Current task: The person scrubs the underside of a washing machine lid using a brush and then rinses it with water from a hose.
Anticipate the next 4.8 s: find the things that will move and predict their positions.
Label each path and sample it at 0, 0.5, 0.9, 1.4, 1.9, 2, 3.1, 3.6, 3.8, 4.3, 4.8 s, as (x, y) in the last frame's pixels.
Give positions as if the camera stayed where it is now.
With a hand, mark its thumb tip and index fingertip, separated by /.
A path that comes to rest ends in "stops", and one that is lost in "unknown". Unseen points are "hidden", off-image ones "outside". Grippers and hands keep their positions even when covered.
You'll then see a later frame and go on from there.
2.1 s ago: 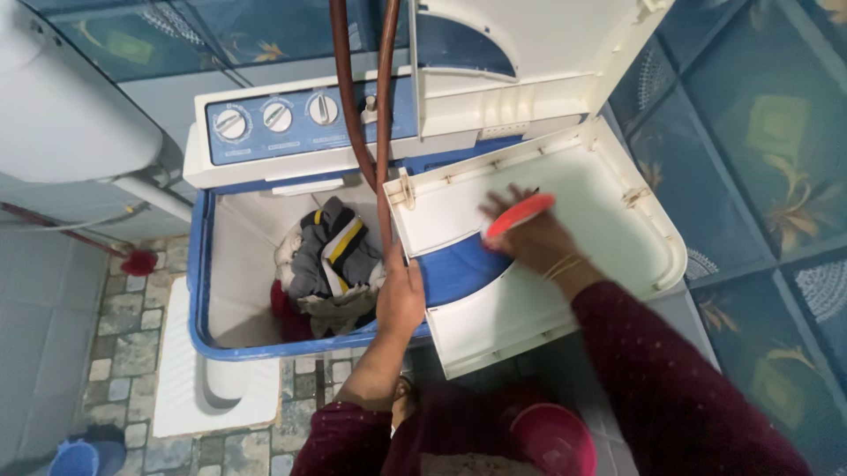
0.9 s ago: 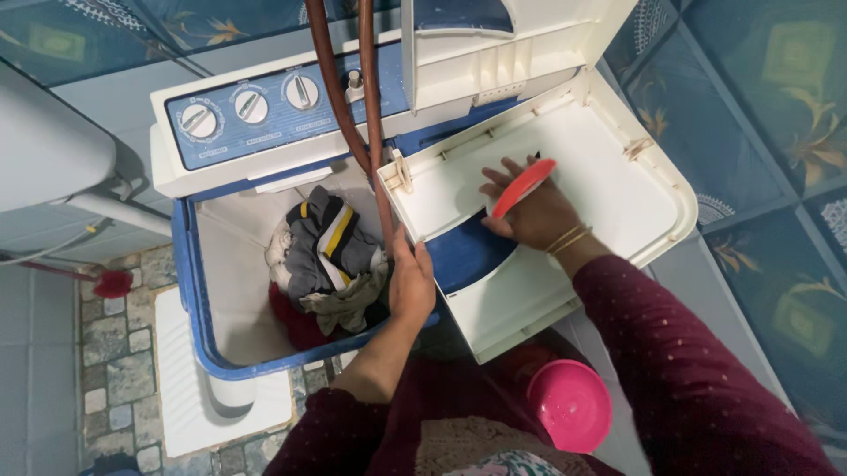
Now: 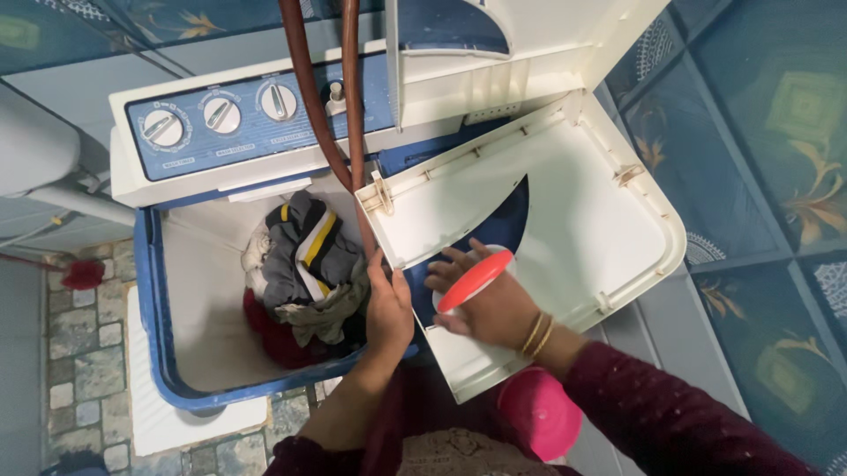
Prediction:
scrub brush with red handle: (474, 280) (552, 220) (564, 200) (473, 323) (561, 150) (545, 156) (430, 235) (476, 184) (430, 220) (423, 192) (478, 155)
left hand: (398, 271)/(381, 249) (403, 266)/(384, 245) (402, 268)/(382, 247) (398, 269)/(383, 244) (400, 271)/(380, 248) (399, 269)/(379, 247) (390, 267)/(378, 247) (377, 212)/(357, 190) (367, 204)/(357, 195) stops
right hand: (446, 315)/(439, 277) (519, 255)/(513, 220) (518, 233)/(518, 203) (435, 362)/(426, 320) (512, 152)/(523, 147) (496, 161)/(506, 164) (399, 272)/(390, 236) (446, 201)/(452, 179) (411, 248)/(401, 227) (400, 217)/(390, 187) (452, 173)/(438, 148)

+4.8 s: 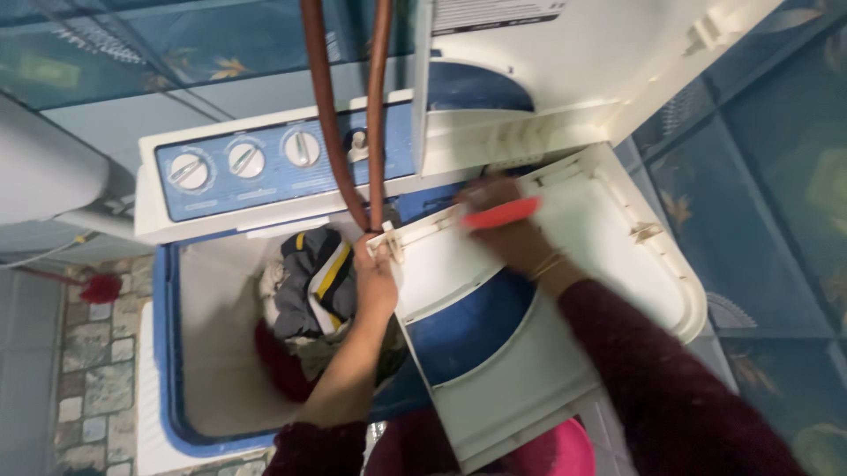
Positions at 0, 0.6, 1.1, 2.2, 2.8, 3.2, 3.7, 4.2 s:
white washing machine lid with blue window: (537, 299) (541, 301) (534, 302) (523, 296) (524, 296) (520, 295) (531, 310) (545, 334)
scrub brush with red handle: (500, 214) (569, 184) (423, 272) (545, 383) (612, 341) (602, 292) (539, 381) (512, 370)
left hand: (382, 248)/(375, 236) (383, 245)/(376, 233) (367, 244)/(376, 238) (367, 238)/(376, 242) (371, 237)/(378, 243) (370, 235)/(379, 238) (375, 245)/(351, 241) (516, 378)/(494, 319)
right hand: (472, 230)/(459, 205) (537, 200)/(536, 163) (393, 308)/(385, 257) (502, 420)/(502, 393) (548, 347)/(564, 320) (541, 297)/(564, 275) (536, 373)/(522, 324) (544, 331)/(523, 318)

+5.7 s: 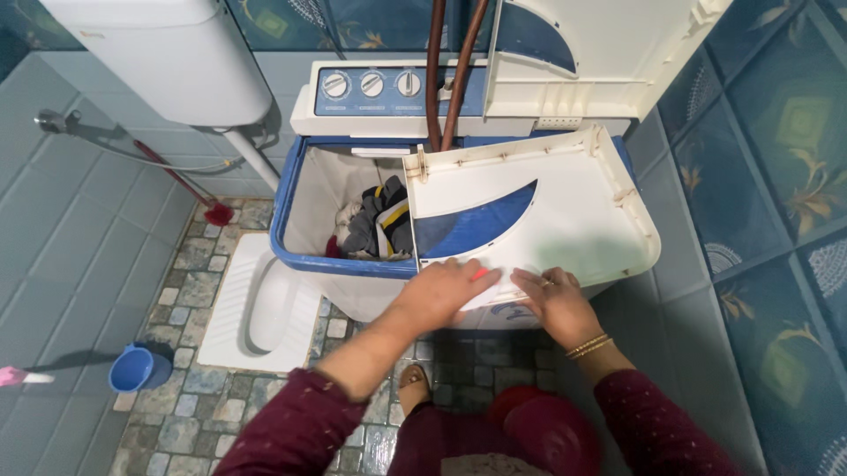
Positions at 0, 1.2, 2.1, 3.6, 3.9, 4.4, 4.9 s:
white washing machine lid with blue window: (529, 218) (530, 210) (529, 208) (508, 205) stops
scrub brush with red handle: (484, 279) (497, 275) (527, 248) (557, 250) (581, 239) (566, 242) (561, 245)
left hand: (458, 314)/(497, 271) (473, 294)/(513, 263) (513, 250)/(512, 225) (456, 274)/(462, 241) stops
right hand: (523, 303)/(516, 278) (516, 293)/(510, 270) (500, 292)/(523, 250) (516, 263)/(533, 245) (537, 250)/(555, 234) (524, 245)/(542, 236) (518, 247)/(535, 237)

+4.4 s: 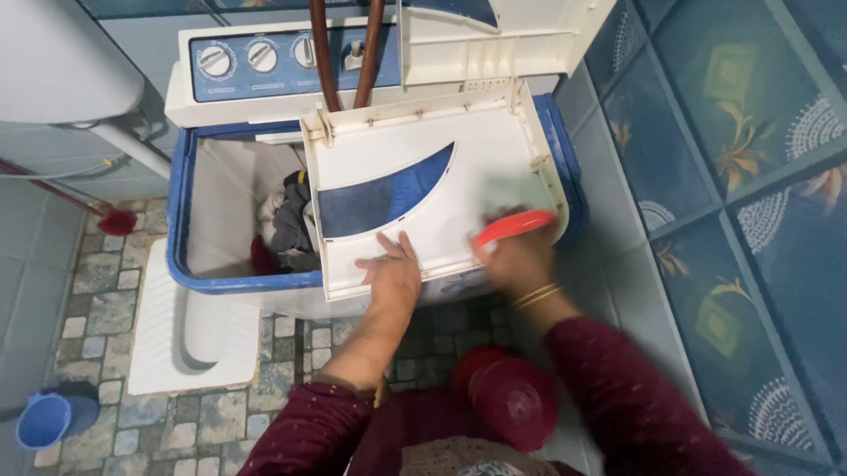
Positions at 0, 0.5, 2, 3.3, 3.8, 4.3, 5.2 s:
scrub brush with red handle: (511, 229) (506, 232) (499, 254) (485, 247) (475, 246) (509, 239) (539, 224)
right hand: (467, 239)/(484, 225) (461, 240)/(478, 226) (463, 264)/(474, 245) (446, 262)/(460, 238) (445, 260)/(454, 231) (458, 249)/(473, 225) (488, 236)/(505, 222)

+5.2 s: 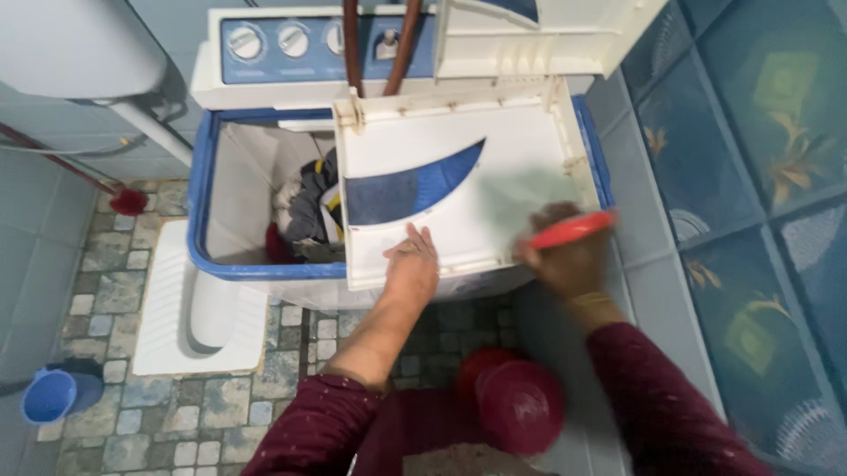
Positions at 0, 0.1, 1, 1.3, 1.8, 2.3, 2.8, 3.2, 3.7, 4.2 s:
white washing machine lid with blue window: (470, 180) (469, 186) (448, 207) (426, 210) (398, 210) (316, 179) (314, 136) (303, 114) (309, 104) (306, 95)
scrub brush with red handle: (570, 231) (521, 251) (543, 259) (519, 265) (476, 272) (420, 275) (444, 205) (436, 214) (384, 267) (406, 255)
left hand: (420, 262)/(420, 227) (419, 264)/(420, 228) (390, 291)/(411, 247) (447, 303)/(461, 279) (361, 272)/(355, 277) (285, 249)/(269, 247) (268, 198)/(258, 192) (258, 182)/(245, 177) (270, 180)/(260, 175) (268, 178)/(258, 174)
right hand: (517, 239)/(535, 226) (479, 256)/(496, 236) (501, 291)/(511, 264) (481, 296)/(489, 267) (435, 300)/(447, 275) (392, 318)/(388, 279) (405, 232)/(411, 207) (398, 236)/(406, 214) (344, 291)/(351, 256) (361, 283)/(368, 245)

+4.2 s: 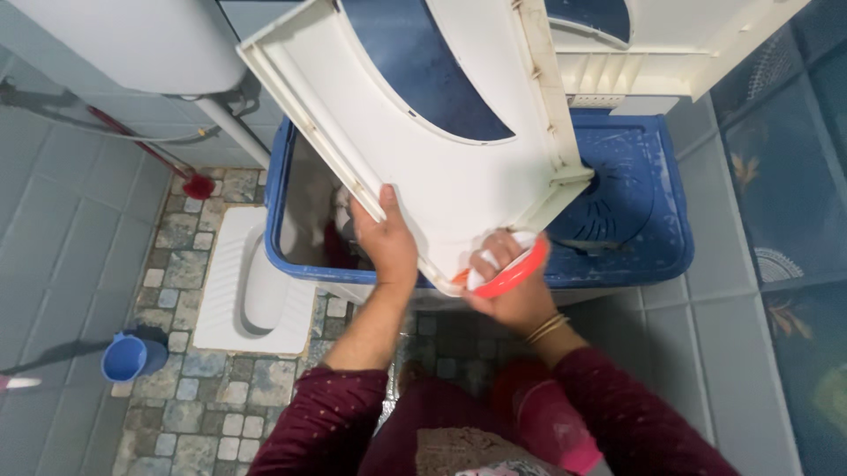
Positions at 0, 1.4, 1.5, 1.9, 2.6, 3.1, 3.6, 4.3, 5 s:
white washing machine lid with blue window: (426, 106) (417, 89) (418, 94) (418, 95) (420, 95) (418, 88) (423, 92) (424, 85) (417, 87)
scrub brush with red handle: (508, 267) (471, 263) (476, 273) (489, 265) (532, 244) (509, 240) (509, 248) (521, 232) (533, 221)
left hand: (385, 185)/(371, 180) (391, 180)/(375, 171) (391, 181)/(375, 172) (391, 181)/(372, 170) (393, 176)/(372, 165) (398, 178)/(376, 169) (398, 175)/(378, 164) (402, 180)/(378, 169) (398, 182)/(371, 167)
right hand: (460, 291)/(471, 255) (431, 264)/(445, 239) (431, 284)/(443, 255) (459, 290)/(461, 253) (488, 261)/(498, 229) (471, 277)/(472, 239) (477, 268)/(481, 233) (482, 261)/(486, 228) (488, 250)/(490, 215)

